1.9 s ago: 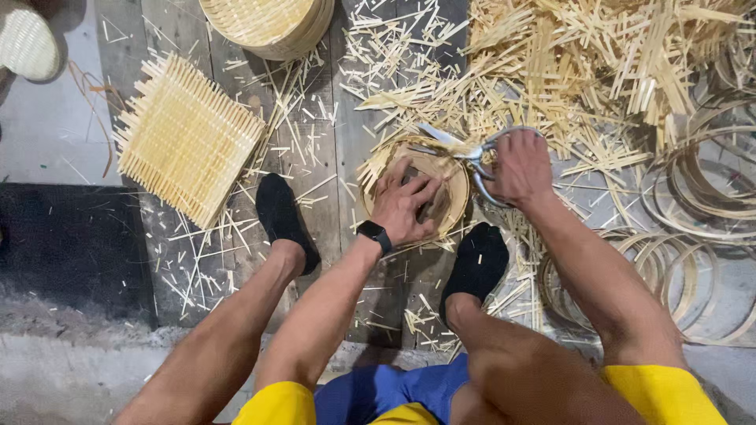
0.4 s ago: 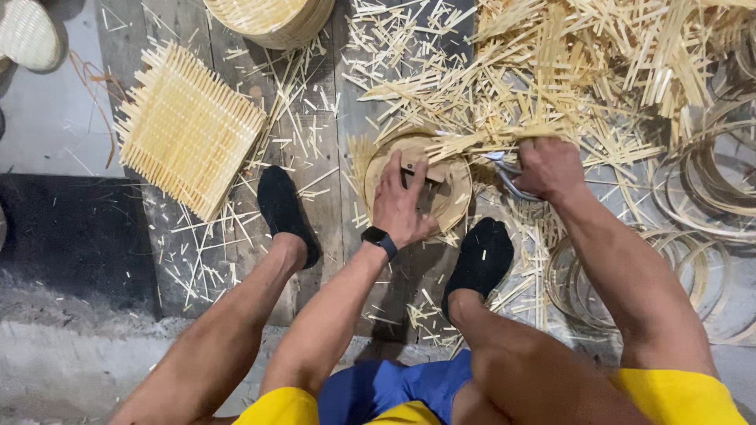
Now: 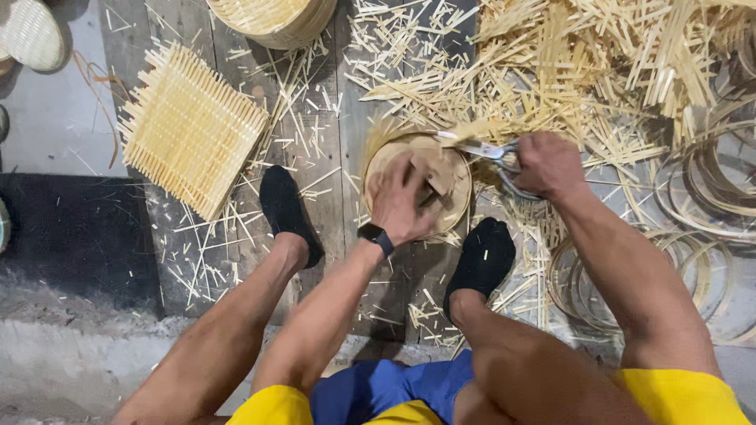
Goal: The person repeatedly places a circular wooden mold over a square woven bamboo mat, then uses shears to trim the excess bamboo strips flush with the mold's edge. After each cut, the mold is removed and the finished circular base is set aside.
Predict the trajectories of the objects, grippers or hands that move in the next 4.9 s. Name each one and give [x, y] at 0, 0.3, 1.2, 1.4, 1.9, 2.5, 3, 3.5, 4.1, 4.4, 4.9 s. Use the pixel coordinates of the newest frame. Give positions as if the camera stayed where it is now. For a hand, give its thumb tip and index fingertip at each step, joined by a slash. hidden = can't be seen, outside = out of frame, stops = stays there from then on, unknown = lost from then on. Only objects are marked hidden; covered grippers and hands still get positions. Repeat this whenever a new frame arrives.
large metal shears: [494, 153] [480, 151] [493, 173] [495, 170] [463, 151] [470, 157] [518, 153] [573, 148] stops
round wooden mold with handle: [421, 184] [424, 182] [416, 191] [417, 191] [417, 193] [430, 202] [430, 198] [442, 205] [439, 205] [442, 175] [444, 172]
round woven bamboo tray: [417, 184] [421, 182] [415, 191] [416, 191] [413, 193] [427, 200] [426, 195] [437, 201] [436, 203] [440, 180] [441, 173]
left hand: [433, 209]/[420, 151] [456, 196]/[420, 153] [432, 229]/[446, 176] [444, 213]/[411, 152] [420, 226]/[427, 162] [439, 204]/[466, 175] [441, 150]/[428, 143] [457, 156]/[449, 152] [399, 176]/[389, 173] [383, 165]/[399, 167] [408, 205]/[410, 204]
right hand: [506, 164]/[527, 151] [497, 167]/[517, 137] [495, 159]/[512, 148] [502, 167]/[525, 144] [499, 171]/[522, 145] [506, 176]/[516, 160] [546, 162]/[554, 151] [474, 187]/[483, 186] [483, 200]/[487, 200] [488, 186]/[485, 193] [476, 203]/[476, 207]

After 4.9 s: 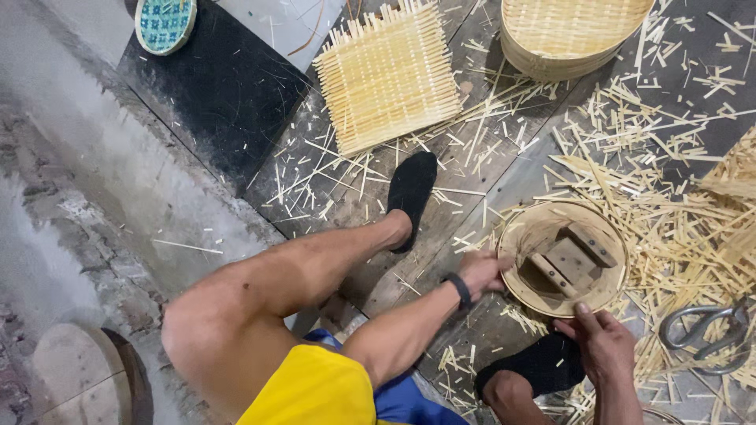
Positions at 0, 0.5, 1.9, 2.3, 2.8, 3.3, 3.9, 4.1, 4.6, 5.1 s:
round wooden mold with handle: [567, 260] [566, 252] [620, 283] [658, 312] [614, 317] [618, 329] [616, 325] [600, 290] [597, 293] [569, 255]
round woven bamboo tray: [563, 259] [561, 249] [600, 233] [535, 218] [520, 208] outside outside outside [581, 7] [581, 7]
woven bamboo mat: [387, 76] [387, 76] [387, 76] [387, 76] [387, 76] [387, 76] [387, 76] [387, 76] [387, 80] [395, 27]
left hand: [511, 262]/[512, 262] [516, 260]/[516, 251] [590, 220]/[597, 209] [514, 173]/[496, 165] [515, 269]/[524, 248] [539, 68]/[560, 57] [534, 66]/[545, 63] [540, 61]/[552, 47] [400, 139]/[397, 111] [374, 49]/[373, 49]
right hand: [577, 306]/[571, 309] [581, 304]/[590, 302] [606, 315]/[652, 301] [671, 359]/[668, 318] [626, 356]/[634, 322] [633, 372]/[643, 336] [632, 365]/[638, 330] [625, 330]/[614, 292] [667, 332]/[643, 301] [597, 306]/[582, 302]

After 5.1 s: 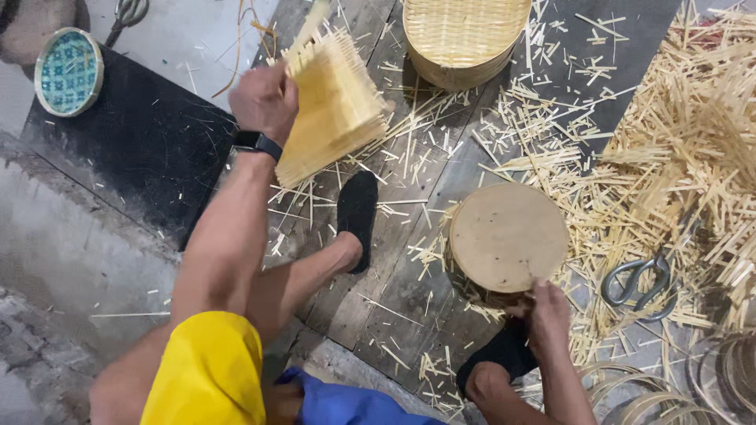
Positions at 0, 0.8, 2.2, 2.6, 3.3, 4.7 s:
woven bamboo mat: [302, 53] [512, 231] [505, 224] stops
thin bamboo hoop: hidden hidden outside outside [593, 307] [502, 225]
left hand: [287, 76]/[286, 77] [450, 208]/[441, 195] [433, 170]/[426, 152] [595, 290]/[597, 268] [503, 222]/[523, 249] [445, 204]/[444, 190]
right hand: [539, 279]/[528, 278] [553, 269]/[562, 265] outside outside [722, 321]/[706, 302] [562, 249]/[570, 242]

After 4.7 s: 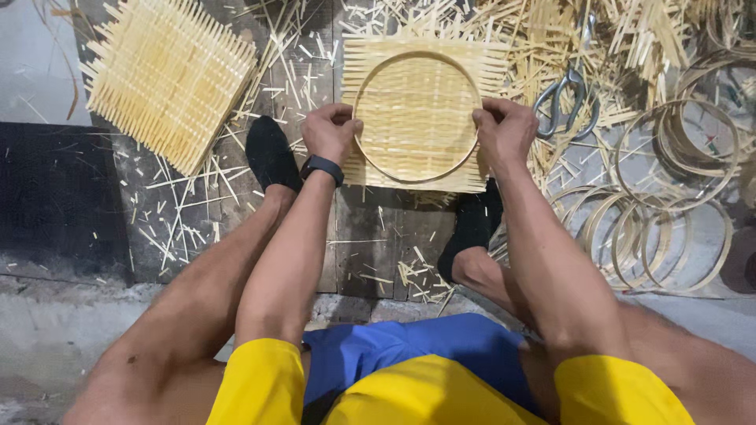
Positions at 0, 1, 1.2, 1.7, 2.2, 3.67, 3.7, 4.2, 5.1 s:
large metal shears: [569, 92] [569, 92] [569, 92] [569, 92] [569, 92] [569, 92] [569, 92] [569, 92] [542, 134]
woven bamboo mat: [419, 112] [419, 112] [419, 112] [420, 120] [416, 124] [410, 129] [411, 127] [436, 104] [403, 144]
thin bamboo hoop: [417, 117] [419, 122] [417, 121] [418, 128] [416, 126] [411, 129] [411, 127] [436, 110] [406, 146]
left hand: [356, 122]/[348, 109] [360, 130]/[354, 121] [361, 128]/[355, 119] [421, 65]/[421, 50] [423, 61]/[423, 67] [401, 58]/[391, 80] [401, 58]/[393, 77] [420, 130]/[410, 113] [439, 161]/[384, 107]
right hand: [479, 113]/[484, 104] [476, 117]/[484, 113] [474, 114]/[483, 108] [379, 187]/[382, 132] [427, 95]/[435, 60] [428, 47]/[430, 80] [428, 47]/[431, 81] [628, 150]/[637, 149] [526, 158]/[550, 141]

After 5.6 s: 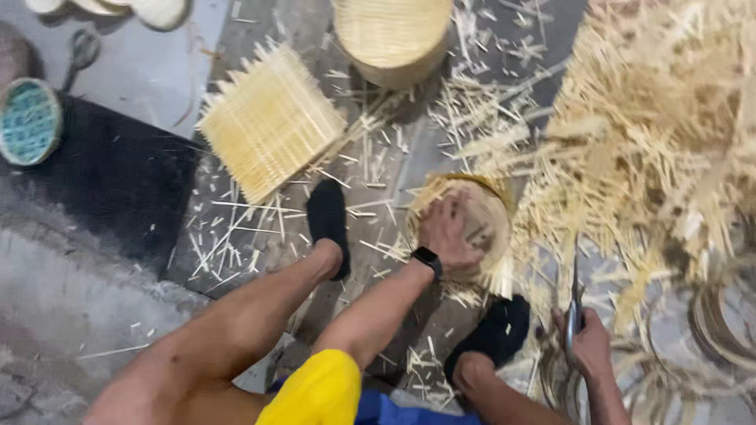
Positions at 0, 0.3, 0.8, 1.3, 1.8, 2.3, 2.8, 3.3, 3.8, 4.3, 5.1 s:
large metal shears: [575, 309] [533, 253] [543, 248] [560, 247] [558, 245] [551, 233] [574, 257] [556, 259] [560, 252] [555, 245] [548, 238]
round wooden mold with handle: [468, 227] [474, 230] [478, 238] [480, 240] [479, 243] [483, 246] [480, 242] [483, 242] [485, 247] [486, 258] [481, 251]
woven bamboo mat: [463, 229] [470, 233] [475, 238] [477, 239] [478, 239] [483, 241] [479, 238] [483, 239] [486, 244] [491, 251] [485, 246]
thin bamboo hoop: [464, 228] [470, 229] [478, 236] [480, 238] [481, 240] [486, 242] [482, 239] [486, 240] [489, 245] [493, 252] [487, 246]
left hand: [485, 247]/[462, 186] [496, 252]/[469, 200] [493, 261]/[482, 206] [477, 268]/[498, 210] [503, 271]/[480, 202] [482, 277]/[504, 212] [492, 259]/[487, 208] [501, 257]/[480, 211] [496, 267]/[495, 216] [486, 277]/[514, 229] [504, 280]/[470, 214]
right hand: [554, 313]/[572, 323] [528, 272]/[554, 268] [555, 263]/[573, 261] [555, 260]/[580, 261] [559, 254]/[581, 251] [551, 255]/[583, 245] [562, 271]/[592, 270] [562, 281]/[577, 281] [568, 266]/[587, 267] [556, 261]/[585, 255] [555, 254]/[582, 247]

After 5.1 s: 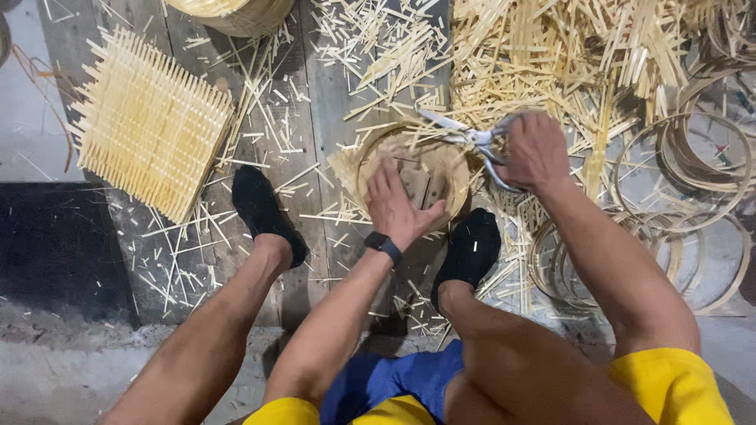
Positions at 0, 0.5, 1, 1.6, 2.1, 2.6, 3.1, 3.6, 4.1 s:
large metal shears: [478, 138] [470, 141] [473, 143] [482, 140] [474, 137] [541, 131] [546, 125] stops
round wooden mold with handle: [415, 181] [413, 182] [410, 184] [404, 175] [413, 182] [412, 186] [412, 193] [412, 193] [405, 196]
woven bamboo mat: [410, 177] [410, 179] [406, 181] [403, 176] [411, 183] [412, 186] [415, 191] [406, 189] [407, 192]
thin bamboo hoop: [412, 177] [411, 179] [408, 181] [403, 176] [411, 183] [412, 186] [415, 191] [406, 189] [407, 192]
left hand: [442, 204]/[381, 150] [421, 216]/[403, 142] [413, 218]/[407, 143] [418, 214]/[408, 145] [405, 230]/[433, 161] [422, 210]/[436, 163] [432, 141]/[422, 136] [364, 135]/[363, 146] [359, 178]/[351, 174]
right hand: [493, 152]/[519, 133] [490, 152]/[512, 136] [489, 148]/[507, 135] [492, 152]/[517, 133] [490, 148]/[514, 127] [530, 132]/[556, 133] [455, 182]/[461, 183] [449, 200]/[452, 192] [449, 201]/[453, 199]

